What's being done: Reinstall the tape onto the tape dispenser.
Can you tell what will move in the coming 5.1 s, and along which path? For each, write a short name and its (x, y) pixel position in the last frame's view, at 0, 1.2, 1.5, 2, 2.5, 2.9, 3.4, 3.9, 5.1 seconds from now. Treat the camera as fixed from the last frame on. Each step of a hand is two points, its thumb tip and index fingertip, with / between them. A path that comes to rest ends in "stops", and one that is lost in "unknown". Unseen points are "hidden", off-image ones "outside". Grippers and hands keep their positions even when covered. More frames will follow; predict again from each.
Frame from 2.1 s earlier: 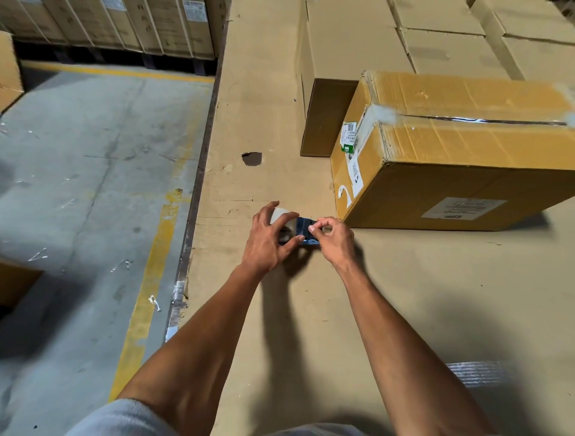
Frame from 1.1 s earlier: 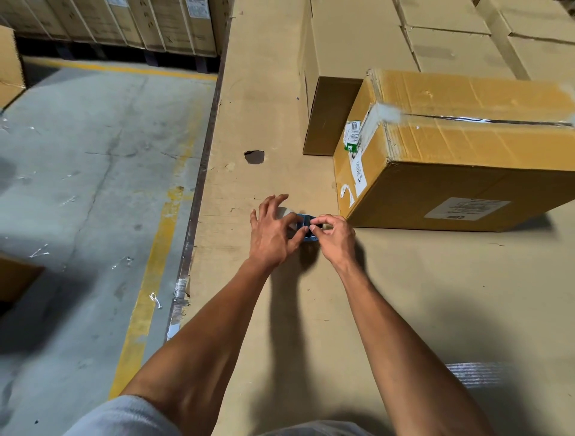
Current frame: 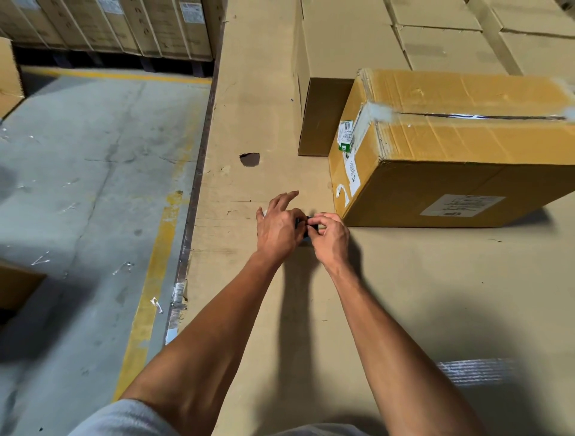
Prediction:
blue tape dispenser with tape roll: (304, 227) (298, 227) (299, 228) (297, 229) (297, 230) (296, 232) (296, 234) stops
left hand: (301, 224)/(301, 222) (299, 238)/(295, 216) (306, 242)/(297, 216) (304, 241)/(297, 217) (304, 241)/(297, 218) (304, 242)/(298, 219) (303, 246)/(298, 221) (302, 246)/(297, 221) (298, 252)/(295, 220)
right hand: (310, 229)/(308, 222) (308, 231)/(308, 225) (308, 230)/(307, 221) (305, 230)/(306, 225) (304, 231)/(304, 220) (309, 227)/(305, 221) (310, 228)/(307, 224) (309, 229)/(304, 223) (308, 235)/(300, 233)

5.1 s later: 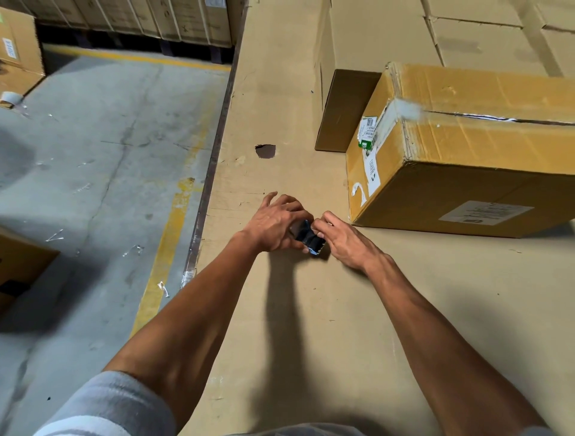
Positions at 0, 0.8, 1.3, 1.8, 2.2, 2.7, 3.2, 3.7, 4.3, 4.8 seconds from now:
blue tape dispenser with tape roll: (306, 235) (305, 233) (305, 232) (312, 227) (309, 225) (307, 227) (305, 227) (304, 224) (302, 221) (300, 218)
left hand: (310, 249)/(309, 217) (308, 247)/(306, 216) (308, 245)/(305, 215) (318, 241)/(312, 211) (317, 240)/(305, 212) (315, 240)/(302, 214) (311, 240)/(298, 212) (309, 237)/(298, 210) (307, 233)/(296, 207) (303, 228)/(297, 198)
right hand: (321, 233)/(314, 230) (317, 227)/(324, 235) (317, 230)/(328, 222) (327, 220)/(335, 211) (329, 220)/(334, 208) (336, 223)/(346, 212) (336, 224)/(343, 216) (319, 215)/(325, 218) (325, 218)/(332, 219) (329, 218)/(328, 218)

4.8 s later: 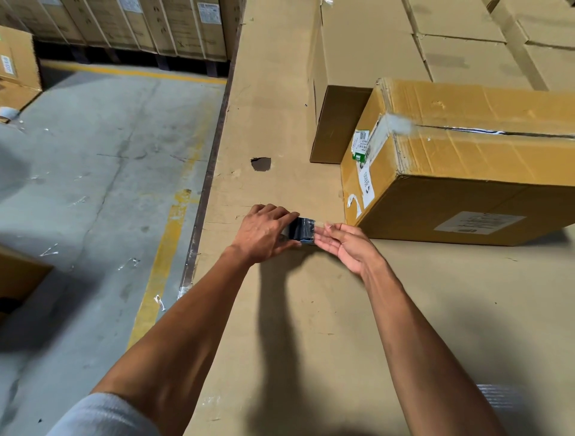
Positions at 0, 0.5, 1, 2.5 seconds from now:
blue tape dispenser with tape roll: (296, 230) (297, 207) (292, 190) (273, 184)
left hand: (299, 240)/(292, 211) (295, 218)/(293, 189) (292, 196)/(291, 173) (289, 199)/(293, 172)
right hand: (324, 230)/(324, 230) (321, 210)/(318, 208) (314, 188)/(313, 188) (339, 192)/(334, 184)

